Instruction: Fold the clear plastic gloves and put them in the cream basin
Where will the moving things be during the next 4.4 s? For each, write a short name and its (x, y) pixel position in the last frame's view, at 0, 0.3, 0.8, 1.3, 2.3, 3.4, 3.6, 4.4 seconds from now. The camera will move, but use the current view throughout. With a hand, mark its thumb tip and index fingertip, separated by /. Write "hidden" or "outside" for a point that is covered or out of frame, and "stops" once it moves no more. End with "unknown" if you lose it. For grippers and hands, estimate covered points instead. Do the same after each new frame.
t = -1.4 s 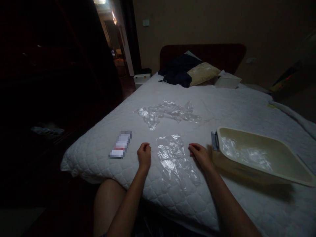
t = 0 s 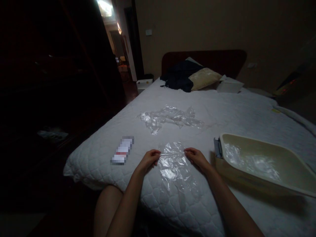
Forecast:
clear plastic glove: (175, 169) (175, 171) (175, 173) (175, 174) (175, 173) (177, 177) (178, 174) (178, 177)
left hand: (161, 156)/(161, 153) (160, 156)/(161, 154) (160, 155)/(160, 155) (158, 154)/(159, 153) (154, 161)/(154, 163) (165, 165)/(164, 162) (166, 161)/(165, 158) (164, 164)/(164, 162)
right hand: (186, 152)/(185, 151) (186, 153)/(185, 151) (187, 155)/(185, 154) (187, 155)/(185, 154) (191, 158)/(192, 161) (186, 165)/(188, 165) (190, 161)/(191, 162) (191, 163)/(189, 163)

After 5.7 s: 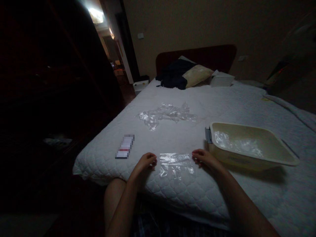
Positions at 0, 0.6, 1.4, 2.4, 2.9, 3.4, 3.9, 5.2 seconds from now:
clear plastic glove: (176, 165) (176, 158) (175, 155) (175, 155) (177, 159) (177, 159) (174, 160) (173, 158)
left hand: (158, 158)/(157, 159) (166, 154)/(163, 153) (167, 152)/(165, 148) (166, 154)/(165, 147) (166, 156)/(166, 153) (162, 156)/(164, 155) (169, 155)/(168, 153) (169, 175)/(171, 175)
right hand: (192, 154)/(193, 153) (186, 152)/(188, 153) (188, 151)/(188, 149) (187, 154)/(186, 151) (189, 154)/(189, 153) (193, 150)/(191, 148) (180, 153)/(178, 152) (179, 152)/(175, 151)

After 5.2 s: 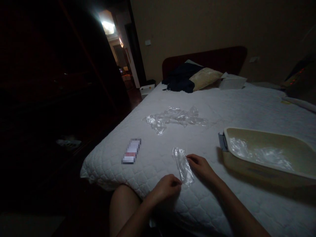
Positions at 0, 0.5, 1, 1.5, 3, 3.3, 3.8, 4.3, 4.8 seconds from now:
clear plastic glove: (183, 166) (184, 166) (182, 166) (183, 165) (179, 154) (180, 153) (180, 154) stops
left hand: (179, 186)/(180, 186) (177, 166)/(181, 162) (179, 166)/(180, 165) (179, 167)/(180, 165) (177, 159)/(175, 159) (180, 160)/(180, 156) (178, 158)/(180, 155) (177, 162)/(180, 154) (176, 158)/(177, 157)
right hand: (189, 159)/(185, 158) (192, 168)/(186, 163) (191, 167)/(185, 162) (194, 170)/(185, 165) (186, 159)/(186, 159) (186, 158)/(186, 159) (185, 162)/(181, 158) (188, 165)/(182, 155) (187, 160)/(184, 156)

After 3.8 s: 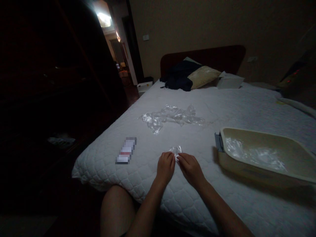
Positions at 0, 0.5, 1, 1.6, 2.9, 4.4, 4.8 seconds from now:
clear plastic glove: (176, 153) (176, 155) (176, 156) (190, 154) (272, 159) hidden hidden
left hand: (174, 158)/(176, 155) (172, 162)/(176, 154) (171, 158)/(173, 157) (158, 151)/(161, 151) (162, 156)/(162, 154) (160, 153)/(163, 154) (160, 153)/(163, 156)
right hand: (181, 162)/(177, 158) (183, 165)/(178, 155) (182, 160)/(179, 156) (191, 152)/(191, 151) (271, 157)/(277, 150) unknown

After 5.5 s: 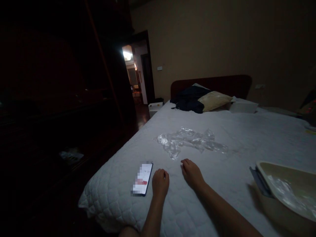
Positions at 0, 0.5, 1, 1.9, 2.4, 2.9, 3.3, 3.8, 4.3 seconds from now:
clear plastic glove: (173, 151) (176, 153) (191, 171) (195, 177) (185, 198) (199, 203) (199, 202) (199, 204) (202, 208)
left hand: (164, 172)/(167, 176) (164, 172)/(166, 176) (170, 175)/(170, 178) (179, 174)/(178, 174) (175, 175)/(179, 177) unknown
right hand: (184, 166)/(181, 162) (180, 169)/(177, 169) (202, 176)/(202, 181) (209, 186)/(203, 183) (213, 183)/(209, 179) (208, 190)/(203, 178) (215, 184)/(207, 177) (207, 187)/(204, 182) (210, 183)/(204, 181)

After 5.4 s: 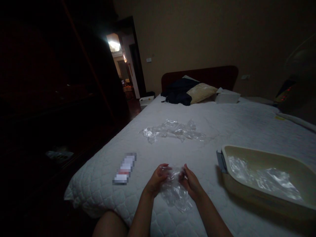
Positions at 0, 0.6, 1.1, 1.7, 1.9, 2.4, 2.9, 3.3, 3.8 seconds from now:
clear plastic glove: (175, 188) (174, 185) (174, 182) (180, 182) (178, 180) (179, 180) (175, 178) (173, 177) (172, 182)
left hand: (168, 176)/(167, 166) (160, 164)/(165, 168) (158, 165)/(163, 167) (159, 165)/(163, 164) (160, 167)/(159, 165) (164, 172)/(162, 170) (174, 198)/(176, 187) (175, 207)/(183, 197) (173, 222)/(176, 212)
right hand: (184, 165)/(183, 171) (189, 164)/(181, 165) (182, 168)/(181, 166) (188, 166)/(188, 166) (190, 165)/(189, 165) (191, 167)/(191, 163) (196, 179)/(195, 176) (189, 193)/(186, 191) (191, 191)/(189, 191)

